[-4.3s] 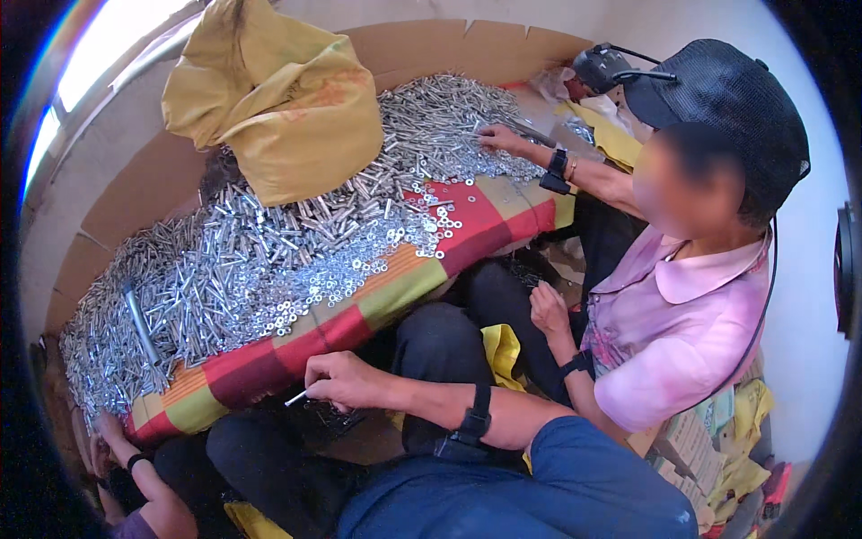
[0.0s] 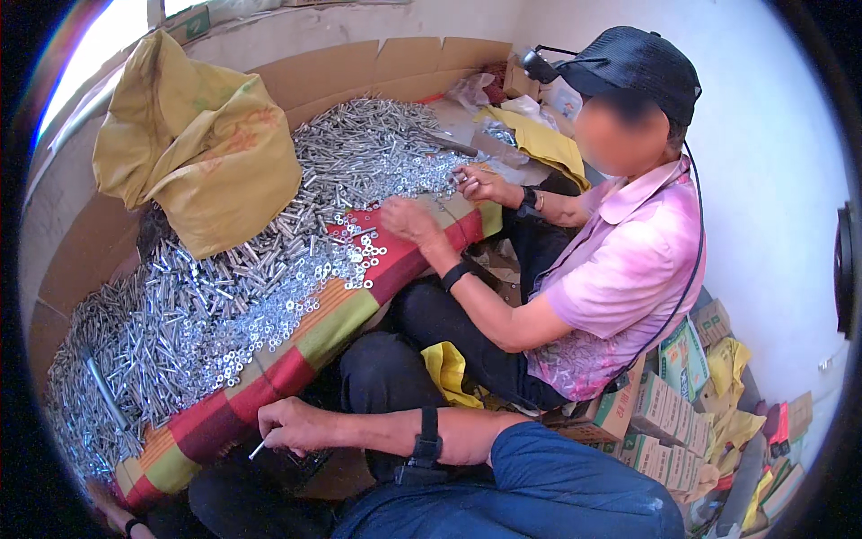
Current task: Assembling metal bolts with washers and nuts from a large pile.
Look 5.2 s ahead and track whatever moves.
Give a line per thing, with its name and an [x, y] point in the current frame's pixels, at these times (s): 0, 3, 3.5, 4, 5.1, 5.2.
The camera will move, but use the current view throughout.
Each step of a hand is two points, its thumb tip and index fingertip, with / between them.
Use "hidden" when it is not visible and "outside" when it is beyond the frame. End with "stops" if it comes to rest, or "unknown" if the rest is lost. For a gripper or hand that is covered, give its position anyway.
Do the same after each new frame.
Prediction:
thin silver bolt: [257, 450] [260, 452] [259, 455] [260, 452] [275, 458] [273, 457]

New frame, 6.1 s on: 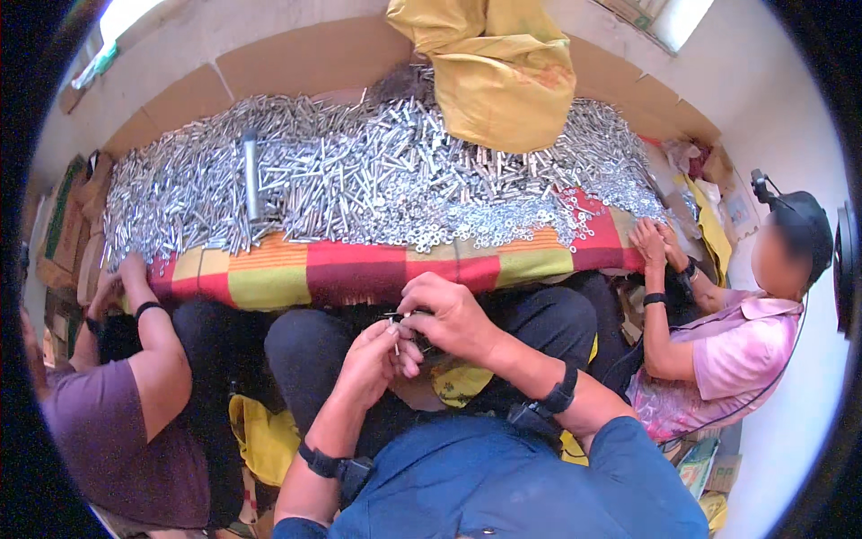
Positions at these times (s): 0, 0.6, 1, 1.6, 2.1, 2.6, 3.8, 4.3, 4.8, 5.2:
thin silver bolt: [396, 342] [388, 328] [383, 318] [395, 323] [405, 327] [404, 326] [389, 322] [388, 321] stops
silver threaded bolt: [400, 317] [394, 329] [389, 337] [401, 324] [412, 324] [412, 321] [417, 326] [416, 325] [413, 324] [409, 319]
silver metal sleeve: hidden hidden hidden hidden [507, 208] [422, 306] [416, 326] [413, 325] [411, 325] [408, 319]
left hand: [395, 326]/[411, 334] [386, 317]/[406, 318] [383, 316]/[399, 320] [400, 324]/[413, 329] [412, 330]/[424, 333] [415, 330]/[423, 332] [399, 320]/[402, 338] [396, 321]/[400, 339] [392, 321]/[399, 339] [391, 316]/[398, 333]
right hand: [412, 318]/[410, 310] [405, 353]/[406, 338] [436, 301]/[439, 293] [538, 191]/[549, 193] [507, 211]/[506, 204] [433, 297]/[430, 292] [476, 244]/[479, 242] [457, 245]/[455, 243] stops

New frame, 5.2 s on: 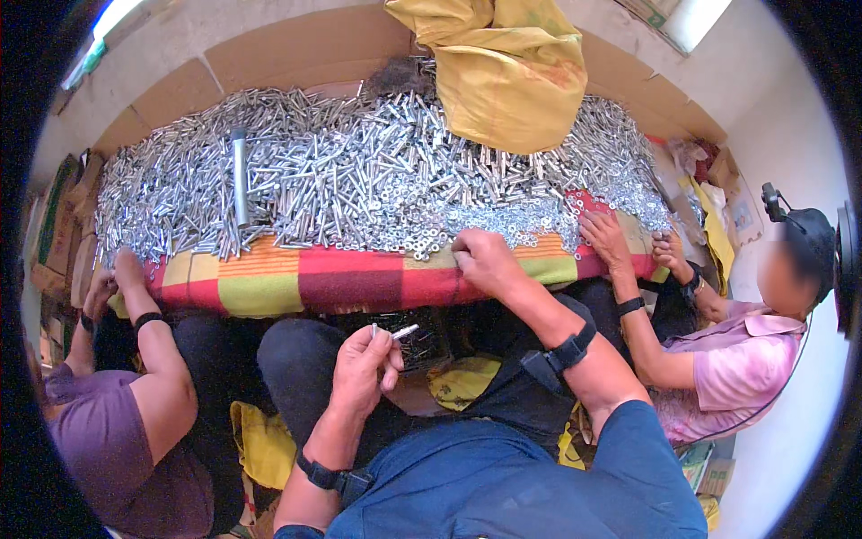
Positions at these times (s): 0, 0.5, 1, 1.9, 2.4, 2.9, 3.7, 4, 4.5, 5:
thin silver bolt: [374, 331] [366, 328] [367, 330] [368, 332] [360, 331] [357, 331] [358, 331] [362, 332] stops
small flat metal washer: [455, 243] [414, 315] [410, 321] [408, 326] [401, 319] [397, 320] [398, 323] [401, 326] [406, 331] [410, 335]
small silver hex nut: hidden hidden hidden hidden hidden hidden [402, 320] [403, 324] [410, 329] [414, 334]
right hand: [457, 251]/[455, 245] [421, 310]/[416, 313] [415, 315]/[411, 315] [414, 329]/[409, 323] [416, 260]/[419, 251] [429, 262]/[433, 256] [407, 317]/[399, 313] [410, 325]/[406, 319] [409, 328]/[410, 332] [409, 352]/[410, 335]

